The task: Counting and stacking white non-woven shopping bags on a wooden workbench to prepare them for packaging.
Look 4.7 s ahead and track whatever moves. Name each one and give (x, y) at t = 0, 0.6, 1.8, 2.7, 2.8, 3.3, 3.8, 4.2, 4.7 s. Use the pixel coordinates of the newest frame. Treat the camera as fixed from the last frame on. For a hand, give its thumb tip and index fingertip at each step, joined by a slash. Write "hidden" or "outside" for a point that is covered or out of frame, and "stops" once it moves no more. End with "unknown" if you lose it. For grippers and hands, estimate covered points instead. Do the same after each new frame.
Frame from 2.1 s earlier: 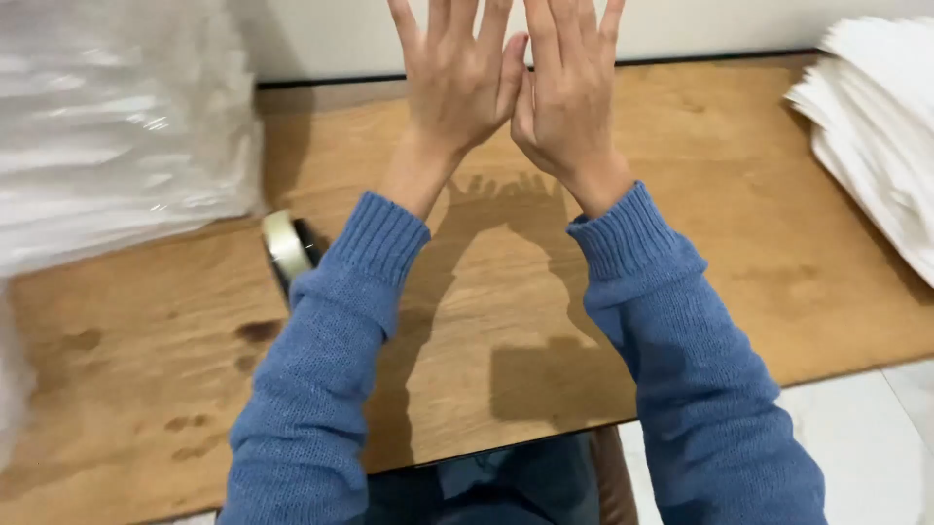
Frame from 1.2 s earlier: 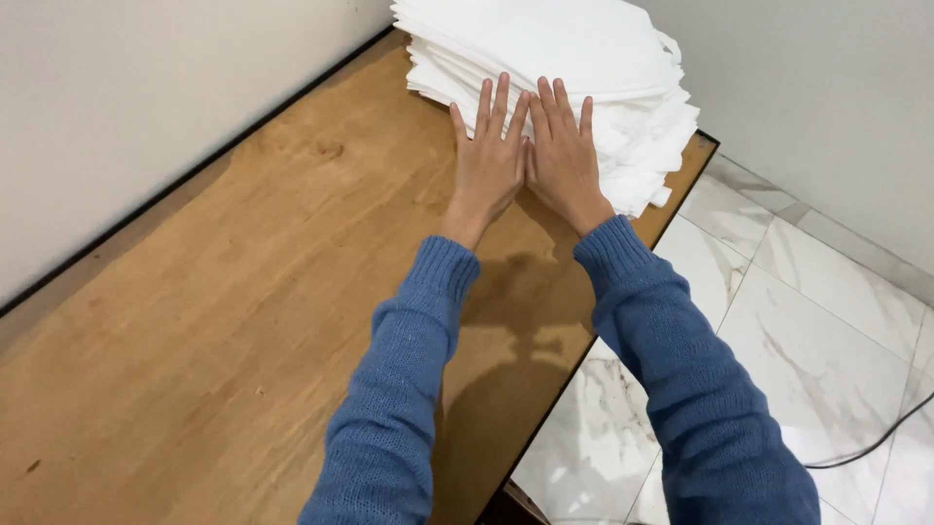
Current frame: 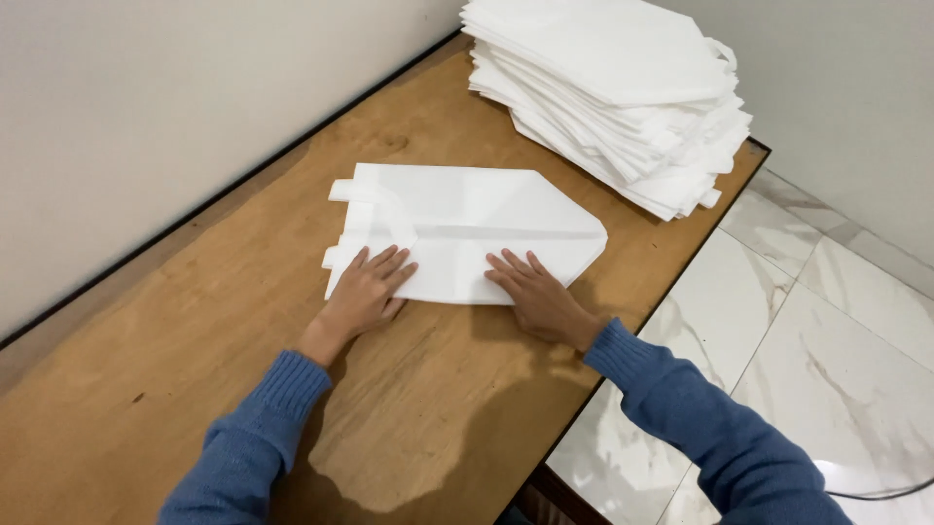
white non-woven bag: (464, 233) (454, 235) (453, 289) hidden hidden hidden hidden hidden hidden
white non-woven bag: (598, 47) (598, 47) (481, 195) (457, 241) (457, 241) (471, 246) (471, 246) (471, 246) hidden
white non-woven bag: hidden hidden (603, 50) (603, 50) (603, 50) (601, 34) (620, 111) (581, 143) (455, 245)
left hand: (403, 295)/(417, 267) (448, 273)/(442, 251) (405, 248)/(421, 217) (397, 318)/(378, 267) (404, 310)/(376, 236) (544, 180)/(548, 131) (507, 157)/(510, 96) (443, 137)/(469, 89) (359, 288)/(373, 242)
right hand: (519, 298)/(488, 273) (498, 280)/(493, 249) (546, 272)/(534, 256) (508, 312)/(502, 299) (508, 310)/(504, 286) (594, 139)/(605, 93) (596, 204)/(607, 146) (596, 193)/(572, 152) (495, 312)/(473, 284)

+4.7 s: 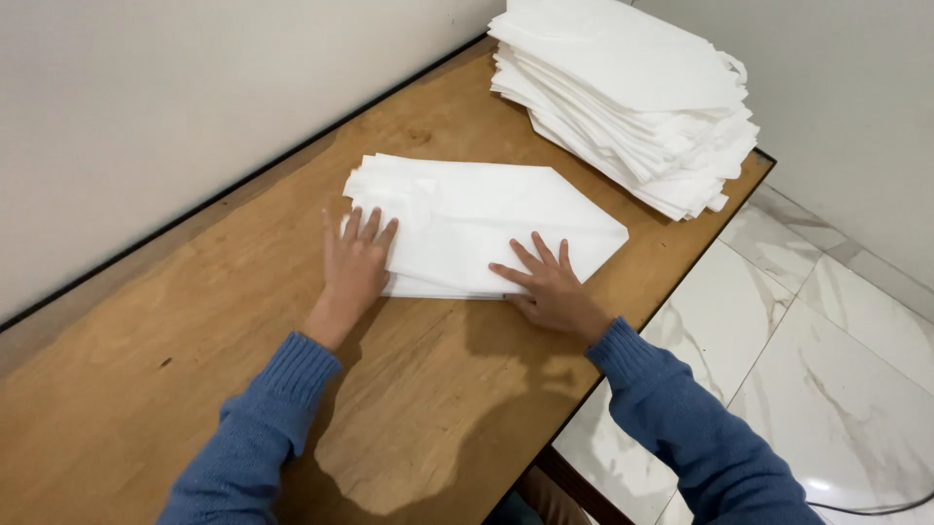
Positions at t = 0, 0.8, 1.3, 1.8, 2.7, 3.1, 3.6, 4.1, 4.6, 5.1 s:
white non-woven bag: (620, 55) (620, 55) (630, 77) (536, 149) (472, 217) (478, 232) (478, 232) (478, 232) hidden hidden
white non-woven bag: hidden hidden hidden (627, 47) (627, 47) (629, 44) (599, 111) (537, 167) (479, 219) (479, 221)
left hand: (381, 268)/(397, 224) (452, 220)/(442, 172) (564, 211)/(569, 164) (438, 143)/(455, 122) (535, 230)/(538, 192) (559, 187)/(561, 155) (478, 135)/(491, 121) (390, 80)/(402, 62) (352, 173)/(354, 171) (422, 215)/(402, 203)
right hand: (510, 295)/(490, 268) (535, 228)/(538, 185) (610, 151)/(617, 123) (585, 219)/(582, 214) (550, 224)/(558, 200) (596, 129)/(604, 77) (630, 179)/(619, 172) (725, 109)/(684, 81) (556, 157)/(546, 146) (528, 170)/(526, 160)

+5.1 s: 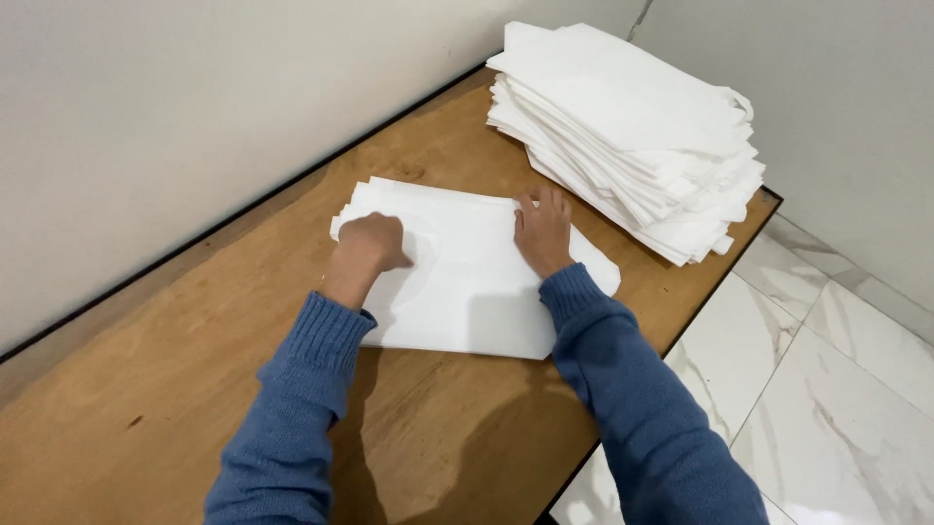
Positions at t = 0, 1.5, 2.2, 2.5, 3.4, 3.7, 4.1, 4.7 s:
stack of white non-woven bags: hidden (445, 271) (460, 286) (454, 312) (441, 289) (419, 334) (411, 323) (413, 328)
left hand: (410, 263)/(389, 249) (360, 202)/(336, 162) (370, 278)/(337, 258) (365, 303)/(341, 273) (293, 324)/(276, 270) (294, 346)/(287, 319) (459, 258)/(440, 221) (532, 255)/(528, 254)
right hand: (521, 213)/(519, 203) (519, 210)/(541, 188) (564, 284)/(591, 244) (559, 308)/(575, 294) (601, 286)/(605, 244) (530, 303)/(531, 275) (531, 310)/(529, 287) (575, 314)/(579, 303)

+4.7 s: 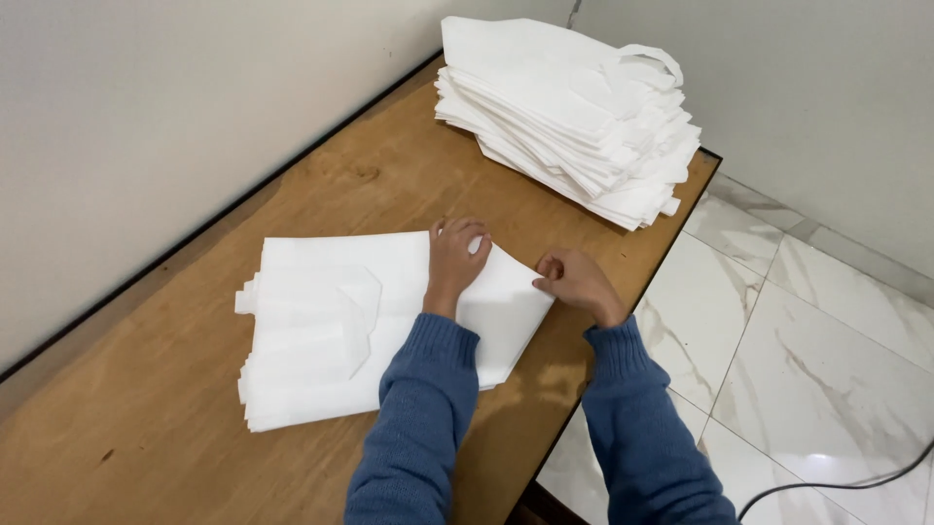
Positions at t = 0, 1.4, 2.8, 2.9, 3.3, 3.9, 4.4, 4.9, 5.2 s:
left hand: (490, 235)/(487, 236) (455, 211)/(461, 233) (457, 233)/(471, 238) (453, 233)/(463, 240) (450, 234)/(460, 241) (457, 231)/(468, 242) (466, 234)/(476, 239) (463, 234)/(474, 246) (472, 234)/(481, 245)
right hand: (536, 286)/(540, 276) (514, 261)/(517, 254) (523, 262)/(525, 247) (518, 278)/(535, 265) (529, 273)/(526, 263) (528, 286)/(541, 283) (514, 273)/(511, 253) (527, 282)/(533, 279) (507, 271)/(507, 254)

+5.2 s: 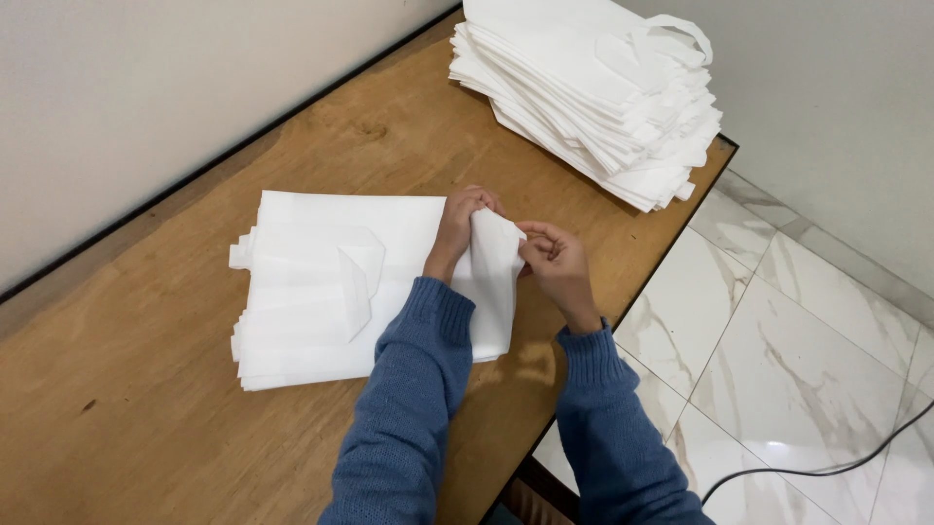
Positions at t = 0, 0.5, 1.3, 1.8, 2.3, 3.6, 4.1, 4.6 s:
white non-woven bag: (579, 41) (579, 41) (580, 58) (542, 150) (411, 312) (410, 278) (410, 278) hidden
white non-woven bag: hidden hidden hidden hidden (582, 96) (586, 29) (547, 98) (327, 406)
left hand: (486, 203)/(494, 216) (475, 197)/(482, 212) (524, 216)/(511, 221) (589, 237)/(510, 143) (245, 260)/(304, 271) (561, 155)/(544, 147) (476, 136)/(473, 108) (262, 192)/(231, 145)
right hand: (520, 244)/(520, 226) (511, 246)/(525, 227) (582, 173)/(592, 108) (545, 162)/(541, 115) (383, 322)/(387, 264) (597, 138)/(601, 104) (565, 164)/(569, 96) (408, 285)/(406, 242)

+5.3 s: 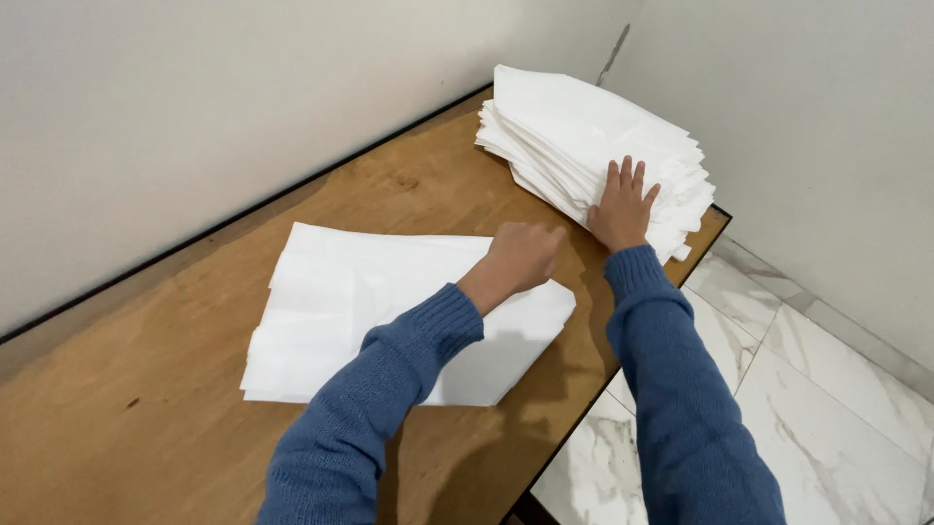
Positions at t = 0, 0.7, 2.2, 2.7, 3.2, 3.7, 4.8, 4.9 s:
stack of white non-woven bags: hidden hidden (419, 319) (405, 373) (344, 340) (280, 406) (252, 482) (240, 495)
white non-woven bag: (587, 128) (517, 222) hidden hidden hidden hidden hidden hidden
left hand: (544, 255)/(552, 240) (451, 221)/(459, 170) (311, 239)/(271, 197) (294, 368)/(270, 355) (194, 455)/(150, 386) outside/(114, 500) outside outside
right hand: (596, 210)/(613, 166) (603, 207)/(602, 176) (497, 288)/(525, 252) (497, 368)/(520, 321) (486, 323)/(491, 279) (434, 355)/(420, 291) (358, 383)/(345, 346) (350, 388)/(337, 353)

